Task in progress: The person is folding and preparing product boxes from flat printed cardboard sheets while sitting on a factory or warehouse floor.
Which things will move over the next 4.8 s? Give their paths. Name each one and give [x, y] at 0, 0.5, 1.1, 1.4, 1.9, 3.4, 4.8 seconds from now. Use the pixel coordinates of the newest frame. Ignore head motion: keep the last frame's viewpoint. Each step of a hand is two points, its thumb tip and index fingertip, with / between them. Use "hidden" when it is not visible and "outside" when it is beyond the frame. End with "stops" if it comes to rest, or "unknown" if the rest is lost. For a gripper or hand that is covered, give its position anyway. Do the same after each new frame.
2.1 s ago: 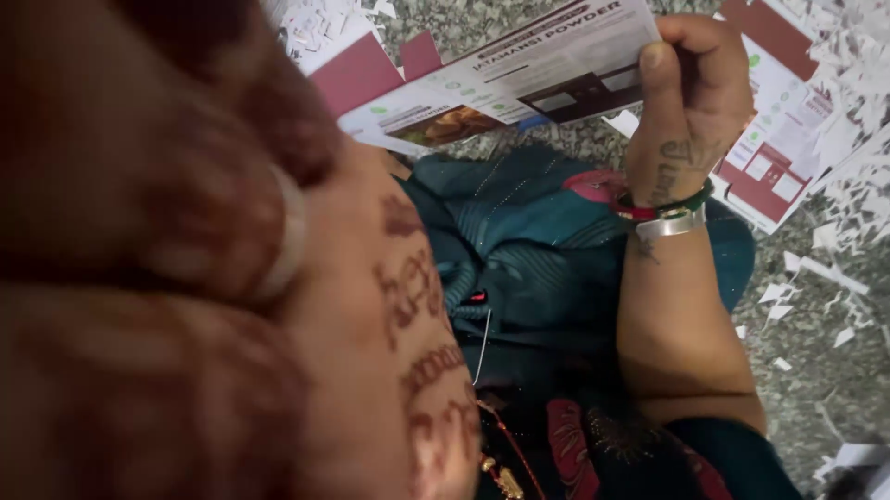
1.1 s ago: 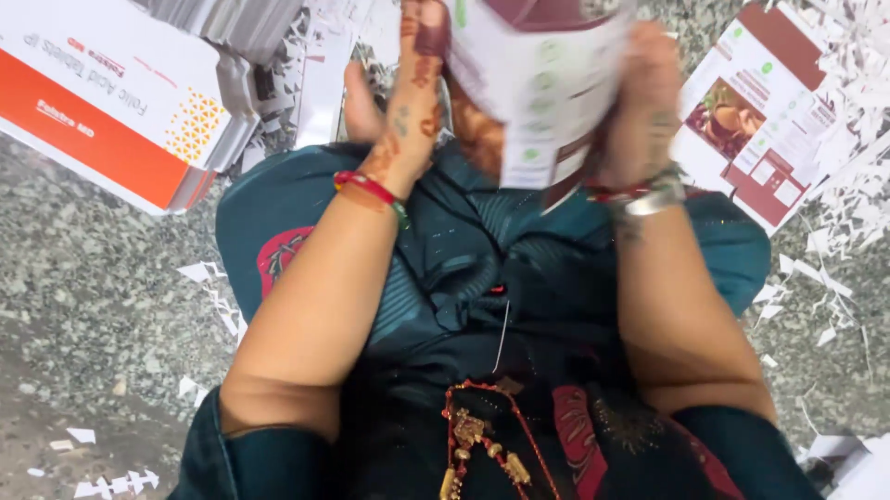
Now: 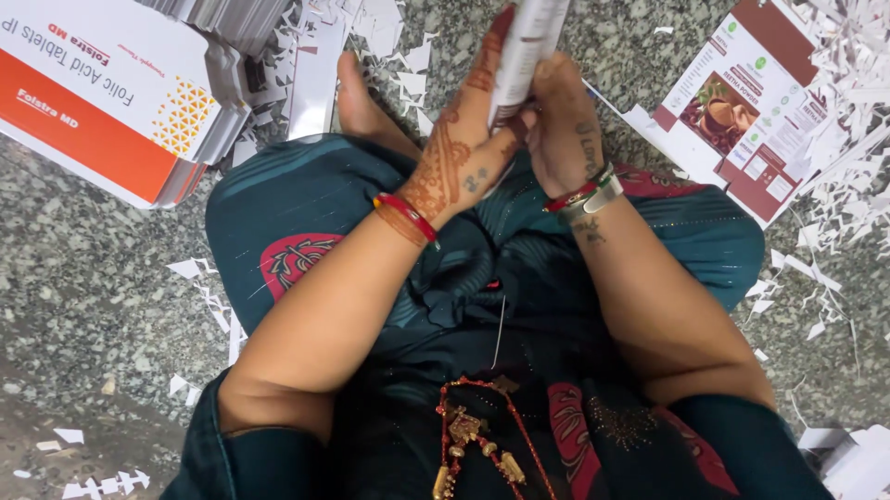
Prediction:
Jatamansi Powder carton sheet: [526, 56] [514, 68] [503, 71] [512, 57] [550, 43] [505, 62] [548, 44]
left hand: [530, 119]/[502, 9] [478, 134]/[483, 42] [464, 65]/[428, 20] [471, 67]/[448, 11] [475, 88]/[489, 48] [468, 58]/[472, 36] [473, 94]/[482, 54]
right hand: [550, 70]/[537, 72] [549, 74]/[590, 53] [613, 41]/[612, 49] [566, 57]/[612, 11] [637, 39]/outside [505, 106]/[536, 29] [599, 62]/[621, 31]

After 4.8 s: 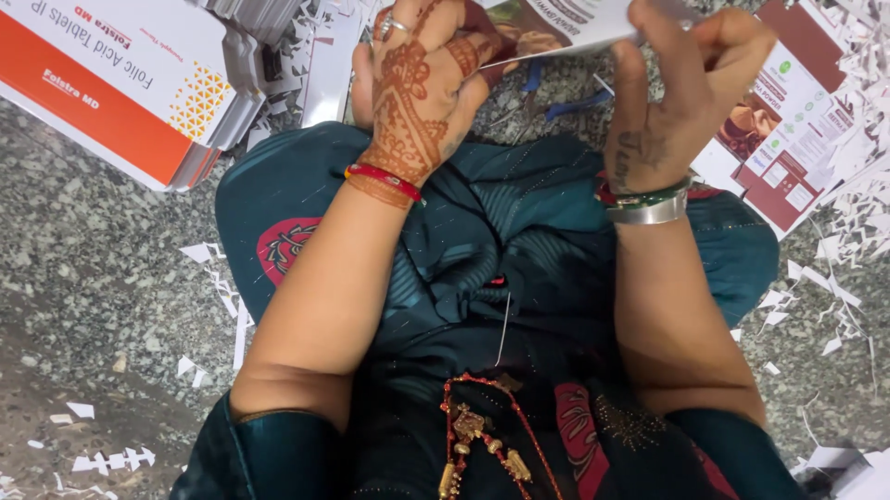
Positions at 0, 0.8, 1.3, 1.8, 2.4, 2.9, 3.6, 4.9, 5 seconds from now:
Jatamansi Powder carton sheet: [563, 28] [571, 31] [528, 46] [508, 110] [538, 119] [505, 171] [487, 142] [526, 98] [523, 83]
left hand: [483, 80]/[494, 38] [494, 99]/[503, 65] [502, 107]/[510, 76] [484, 142]/[500, 121] [492, 163]/[512, 124] [503, 181]/[478, 57] [497, 169]/[509, 133] [472, 86]/[470, 71] [474, 85]/[473, 73]
right hand: [616, 47]/[641, 14] [566, 76]/[526, 19] [549, 109]/[536, 47] [604, 77]/[584, 69] [593, 93]/[587, 64] [546, 145]/[536, 123] [544, 146]/[540, 118] [583, 74]/[641, 20] [564, 80]/[617, 3]

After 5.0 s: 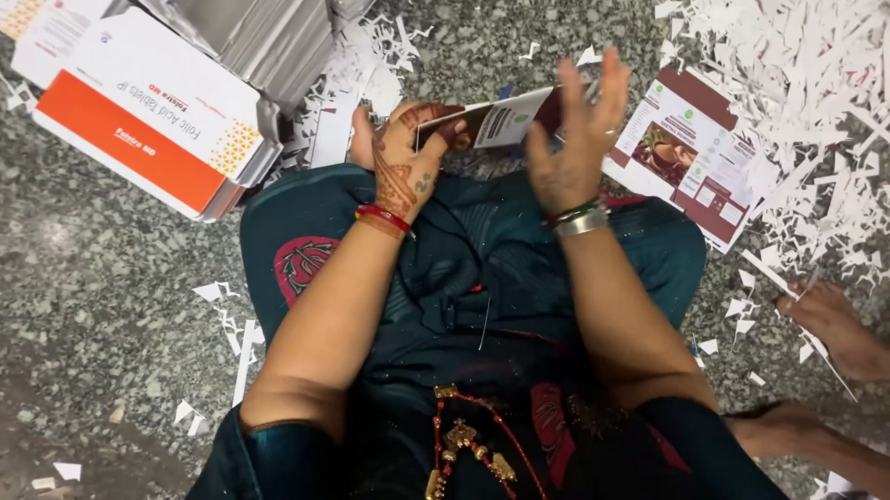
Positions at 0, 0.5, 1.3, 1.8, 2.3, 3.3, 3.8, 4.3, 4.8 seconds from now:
Jatamansi Powder carton sheet: [501, 121] [510, 107] [478, 53] [837, 128] outside outside hidden hidden hidden
Reetha Powder carton sheet: [688, 157] [688, 157] [688, 157] [688, 157] [714, 163] [847, 148] [484, 86] [445, 58] [470, 83]
long white cardboard offcut strip: hidden hidden [636, 170] [636, 170] [636, 170] [683, 160] [432, 159] [548, 178] [548, 178]
left hand: [459, 129]/[458, 120] [460, 116]/[454, 107] [389, 50]/[378, 34] [431, 87]/[422, 69] [445, 112]/[436, 101] [449, 133]/[435, 112] [374, 86]/[372, 63] [381, 79]/[375, 56] [396, 92]/[387, 57]
right hand: [534, 126]/[570, 65] [541, 119]/[557, 52] [526, 109]/[557, 71] [764, 132]/[769, 136] [714, 221]/[759, 231] [823, 150]/[811, 116] [673, 61]/[637, 32] [823, 104]/[805, 93] [629, 112]/[703, 67]

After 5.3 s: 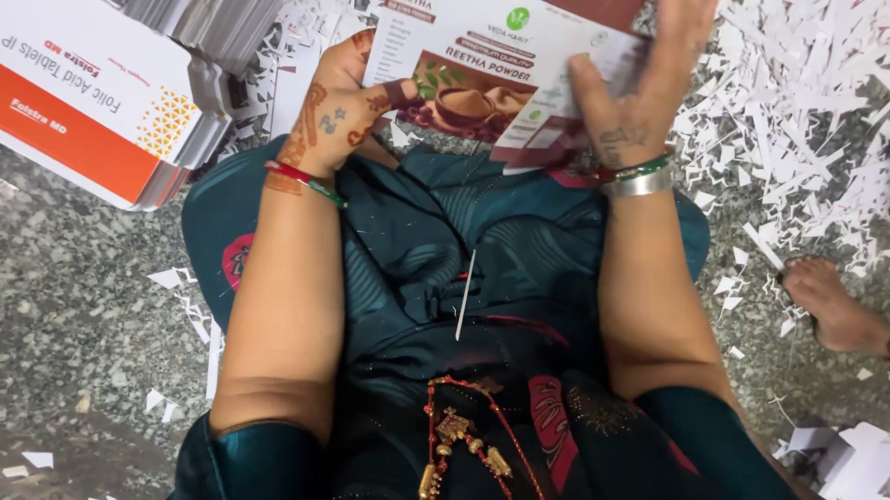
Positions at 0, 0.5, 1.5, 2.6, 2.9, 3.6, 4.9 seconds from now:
Reetha Powder carton sheet: [508, 76] [474, 74] [474, 96] [517, 69] [537, 69] [532, 80] [515, 84]
left hand: [407, 86]/[406, 45] [388, 61]/[387, 22] [436, 63]/[432, 50] [456, 93]/[452, 62] [454, 97]/[450, 60] [456, 85]/[449, 50] [449, 75]/[441, 42]
right hand: [589, 50]/outside [559, 63]/[584, 47] [556, 54]/[573, 23] [596, 85]/outside [549, 101]/[594, 39] [561, 91]/[611, 38] [632, 35]/[628, 22]

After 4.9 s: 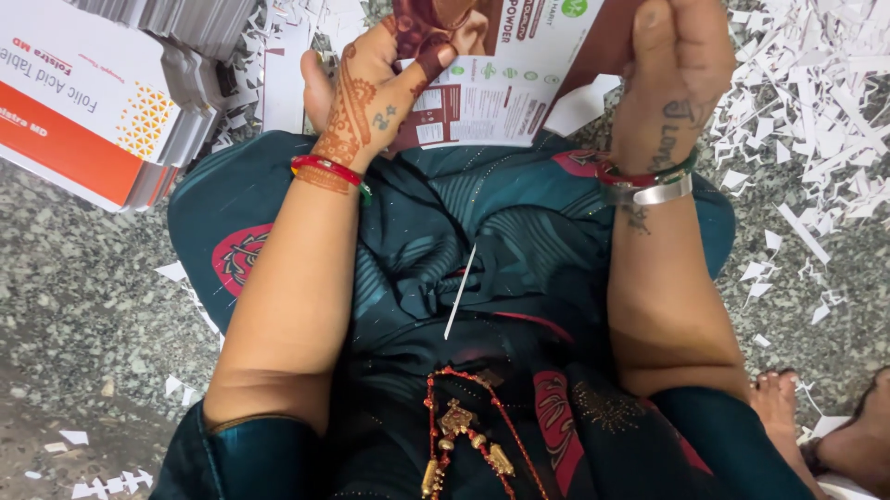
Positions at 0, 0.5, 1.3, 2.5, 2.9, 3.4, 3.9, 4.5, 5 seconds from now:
Reetha Powder carton sheet: [515, 62] [512, 63] [530, 59] [515, 18] [384, 22] [427, 32] [409, 36] [408, 41] [404, 45]
left hand: [446, 54]/[436, 18] [459, 84]/[450, 66] [460, 66]/[467, 43] [399, 54]/[377, 4] [438, 57]/[430, 11] [398, 41]/outside [384, 37]/outside [387, 36]/outside [380, 32]/outside
right hand: [642, 4]/outside [576, 44]/[579, 8] [635, 46]/outside [644, 29]/outside [578, 72]/[576, 28] [601, 55]/outside [577, 68]/[585, 32] [592, 54]/[606, 53] [596, 51]/[619, 22]

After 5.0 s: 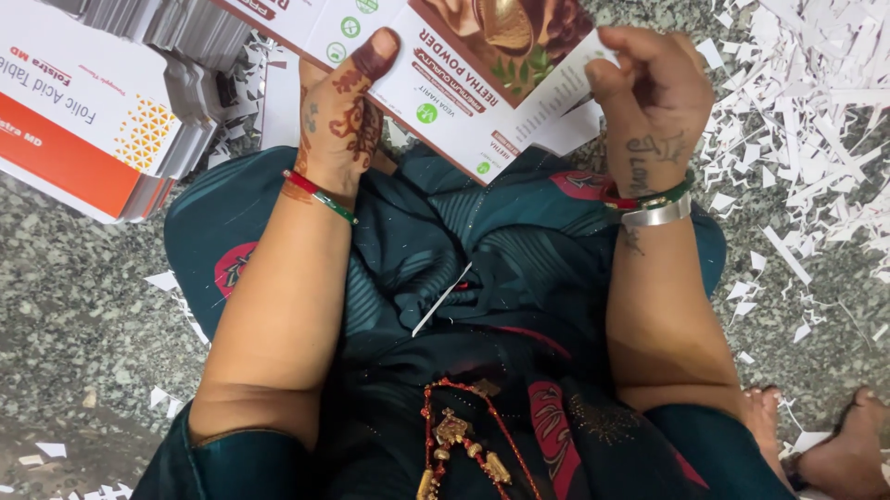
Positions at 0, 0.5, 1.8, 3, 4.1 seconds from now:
Reetha Powder carton sheet: [410, 58] [458, 66] [608, 0] [523, 52] [546, 75]
left hand: [387, 46]/[376, 3] [470, 110]/[463, 69] [504, 307]/[478, 174] [484, 79]/outside [495, 107]/[485, 65]
right hand: [597, 66]/[620, 38] [552, 62]/outside [602, 24]/[612, 3] [576, 94]/[566, 60] [549, 98]/outside

